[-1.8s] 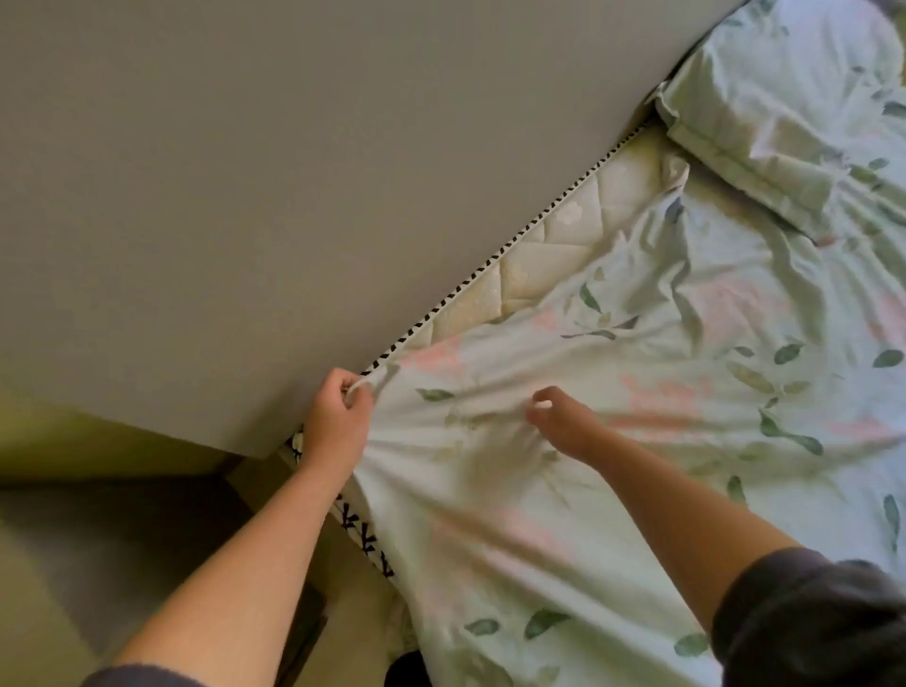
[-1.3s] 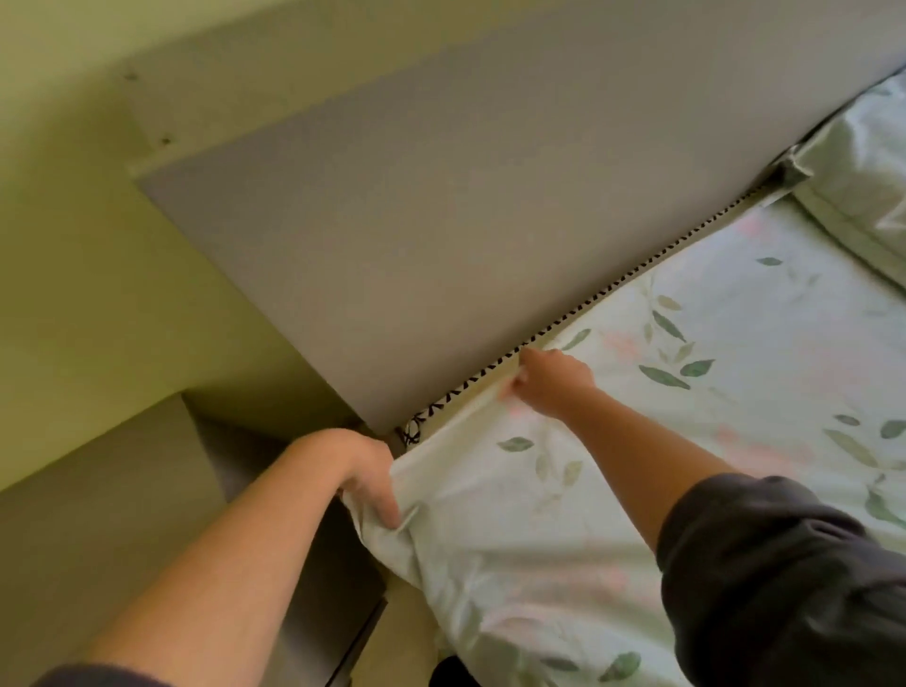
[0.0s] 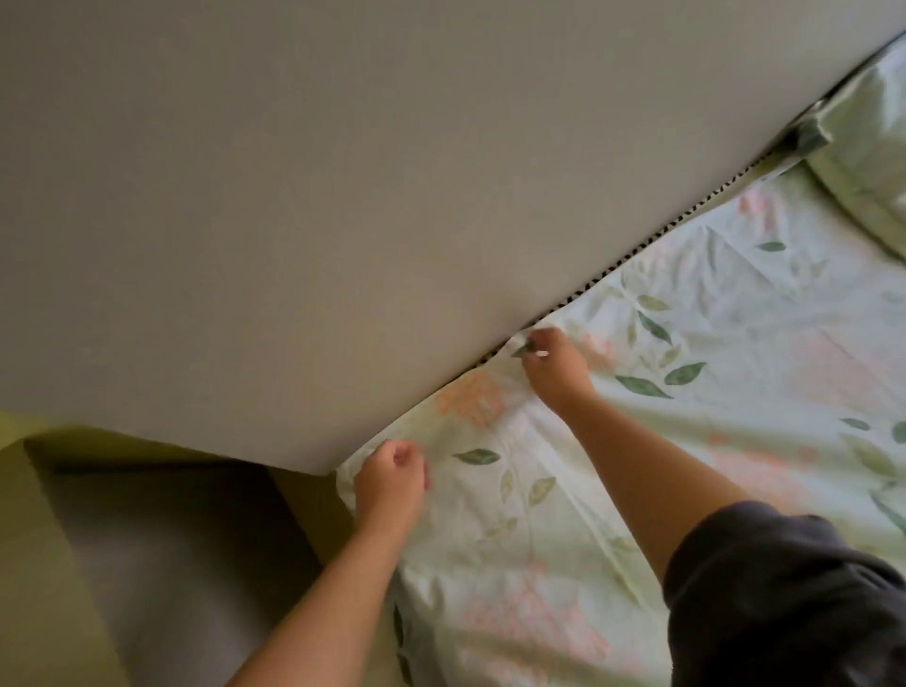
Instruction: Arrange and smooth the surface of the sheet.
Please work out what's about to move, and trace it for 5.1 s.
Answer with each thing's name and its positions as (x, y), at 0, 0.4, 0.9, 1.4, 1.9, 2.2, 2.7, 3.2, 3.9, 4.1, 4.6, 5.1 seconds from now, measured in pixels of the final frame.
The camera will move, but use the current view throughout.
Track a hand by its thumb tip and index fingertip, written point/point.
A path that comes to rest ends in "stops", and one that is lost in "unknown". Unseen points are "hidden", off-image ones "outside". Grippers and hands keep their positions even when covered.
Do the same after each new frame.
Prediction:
pale green floral bed sheet: (694, 425) (737, 389) (778, 445) (791, 504) (878, 560) (878, 560) (878, 560) (878, 560) outside outside (858, 675) outside
floral pillow: outside outside outside outside outside outside outside (771, 364) (565, 461) stops
left hand: (412, 447)/(423, 456) (434, 407)/(458, 414) (481, 454)/(454, 409) (632, 668)/(620, 600) outside outside outside (699, 328)/(675, 275) outside/(647, 628) outside outside outside
right hand: (532, 353)/(533, 336) (568, 315)/(567, 333) (503, 374)/(508, 344) (744, 678)/(716, 618) outside outside outside (884, 460)/(901, 446) outside outside outside outside

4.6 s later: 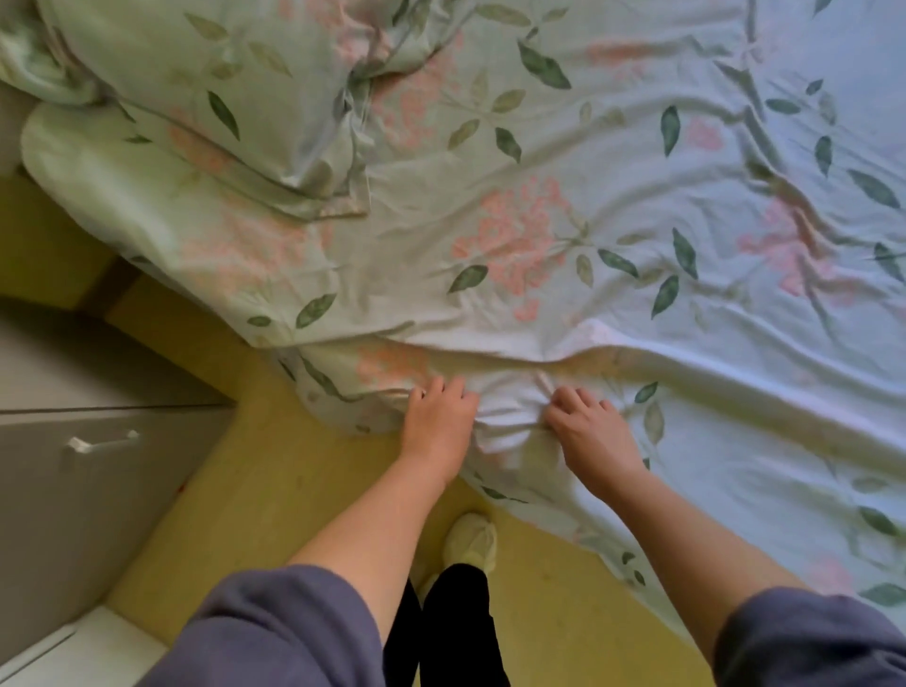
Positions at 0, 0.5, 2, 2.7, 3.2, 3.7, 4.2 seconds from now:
pale green floral bed sheet: (623, 255) (655, 240) (766, 319) (828, 392) (850, 415) (873, 425) outside
left hand: (456, 416)/(468, 406) (512, 477)/(519, 457) (848, 654)/(829, 598) outside outside outside outside
right hand: (579, 448)/(558, 433) (610, 499)/(597, 478) outside outside outside outside outside

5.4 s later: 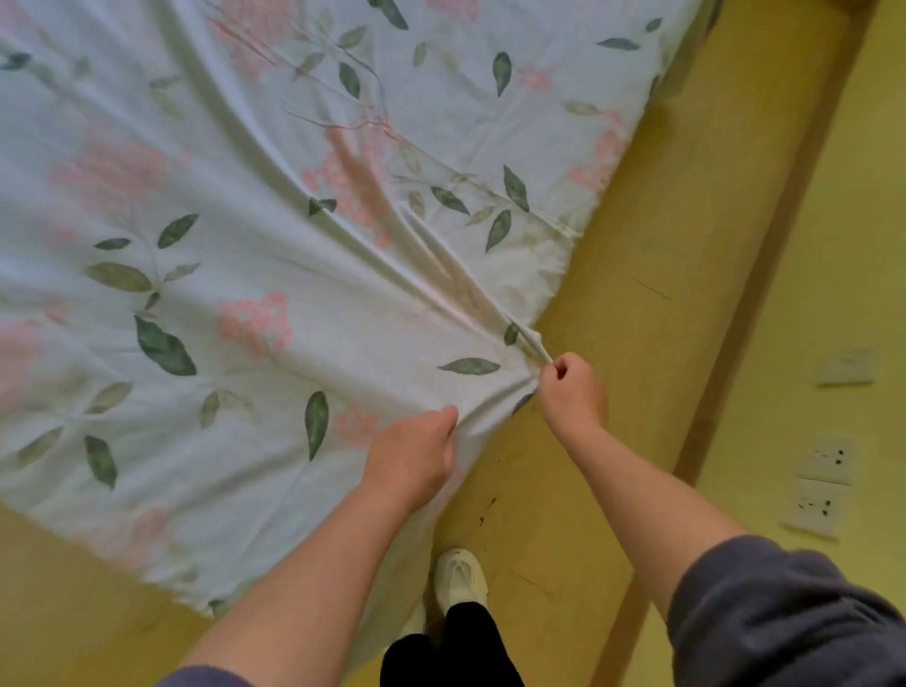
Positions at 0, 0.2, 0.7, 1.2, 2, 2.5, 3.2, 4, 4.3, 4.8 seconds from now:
pale green floral bed sheet: (283, 255) (280, 241) (385, 91) (420, 35) outside outside outside outside outside outside
left hand: (448, 427)/(441, 438) (445, 435)/(435, 441) (544, 243)/(506, 224) (560, 208)/(551, 220) outside outside outside outside outside outside
right hand: (557, 369)/(551, 385) (536, 378)/(536, 385) (589, 176)/(592, 196) (645, 175)/(650, 182) outside outside outside outside outside outside

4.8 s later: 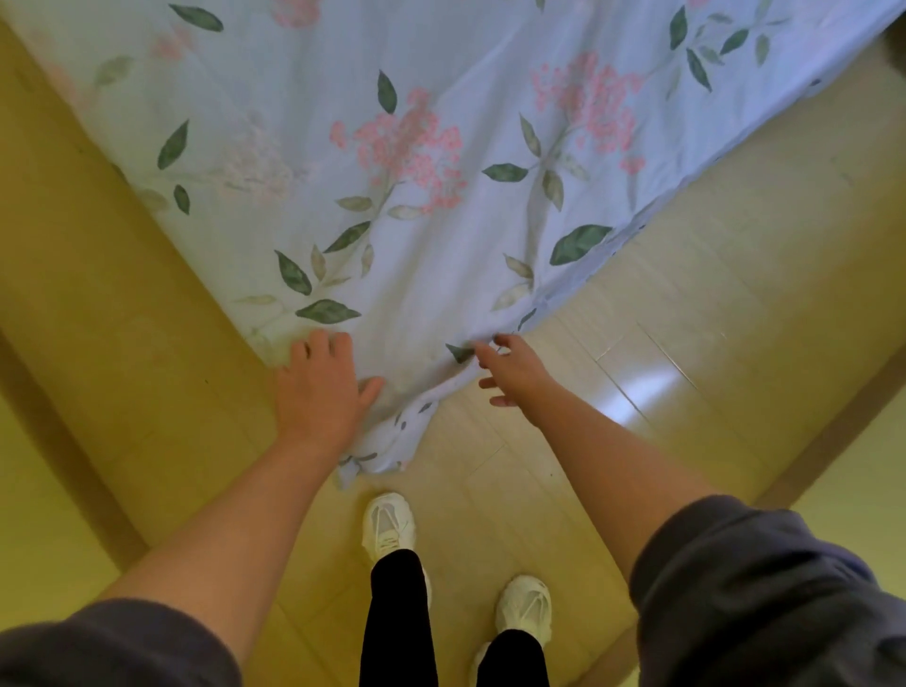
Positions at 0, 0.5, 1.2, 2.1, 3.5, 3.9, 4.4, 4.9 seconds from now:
pale green floral bed sheet: (425, 156) (378, 144) (375, 115) outside outside outside outside outside
left hand: (379, 374)/(337, 353) (321, 373)/(324, 376) (224, 395)/(242, 418) (115, 170)/(105, 164) (493, 215)/(494, 185) (661, 93)/(656, 88) (785, 1)/outside outside
right hand: (472, 344)/(489, 342) (494, 345)/(494, 366) (509, 316)/(520, 331) (206, 155)/(214, 124) (624, 214)/(627, 191) (778, 112)/(789, 95) (863, 47)/(866, 34) (870, 69)/(863, 75)

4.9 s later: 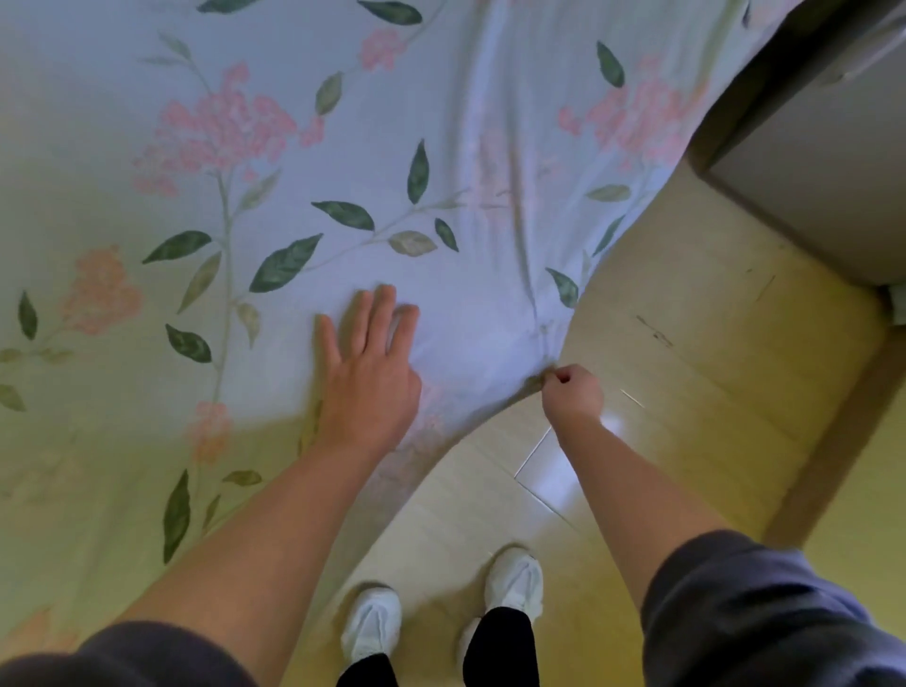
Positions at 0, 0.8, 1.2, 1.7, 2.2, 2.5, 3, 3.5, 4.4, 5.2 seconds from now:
pale green floral bed sheet: (283, 269) (363, 109) (409, 84) (422, 89) (400, 108) (332, 43) (332, 43) (332, 43) outside (176, 271)
left hand: (402, 366)/(404, 312) (565, 139)/(582, 88) (624, 67)/(627, 31) (696, 31)/outside (710, 13)/outside outside outside outside outside outside
right hand: (551, 374)/(545, 380) (678, 127)/(691, 138) (734, 60)/(713, 74) (757, 54)/(752, 34) (772, 66)/(765, 86) outside outside outside outside outside

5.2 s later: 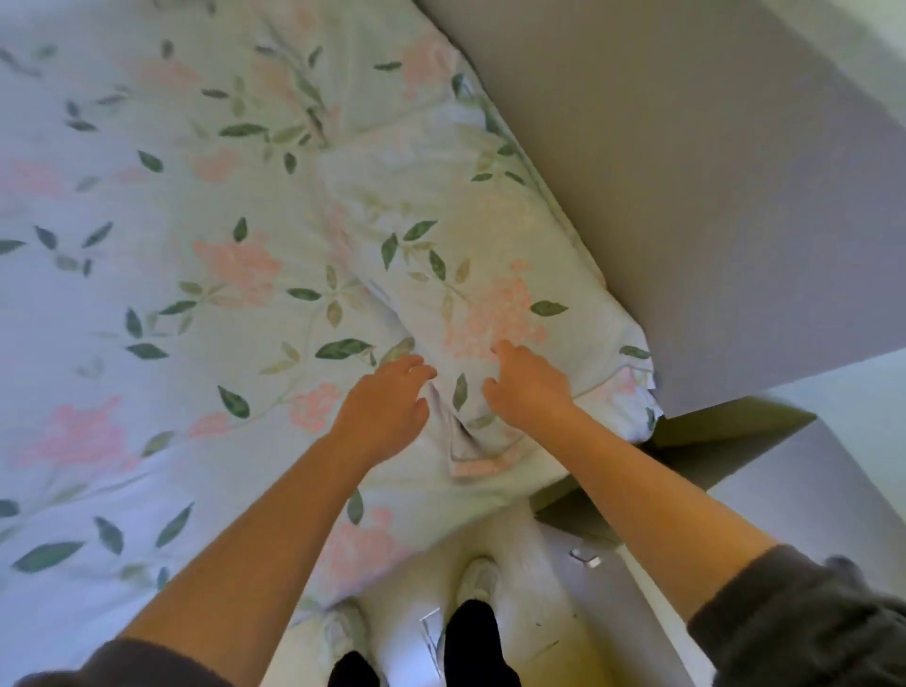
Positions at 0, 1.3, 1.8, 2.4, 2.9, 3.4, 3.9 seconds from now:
pale green floral bed sheet: (184, 326) (184, 326) (184, 326) (120, 458) (150, 438) (184, 468) (185, 500)
left hand: (425, 392)/(434, 366) outside outside (209, 589)/(220, 540) (233, 570)/(254, 543) (263, 627)/(260, 647) (259, 645)/(262, 654)
right hand: (490, 374)/(496, 350) outside (100, 466)/(91, 409) (295, 536)/(275, 502) (341, 521)/(335, 503) (362, 555)/(379, 563) (376, 589)/(375, 595)

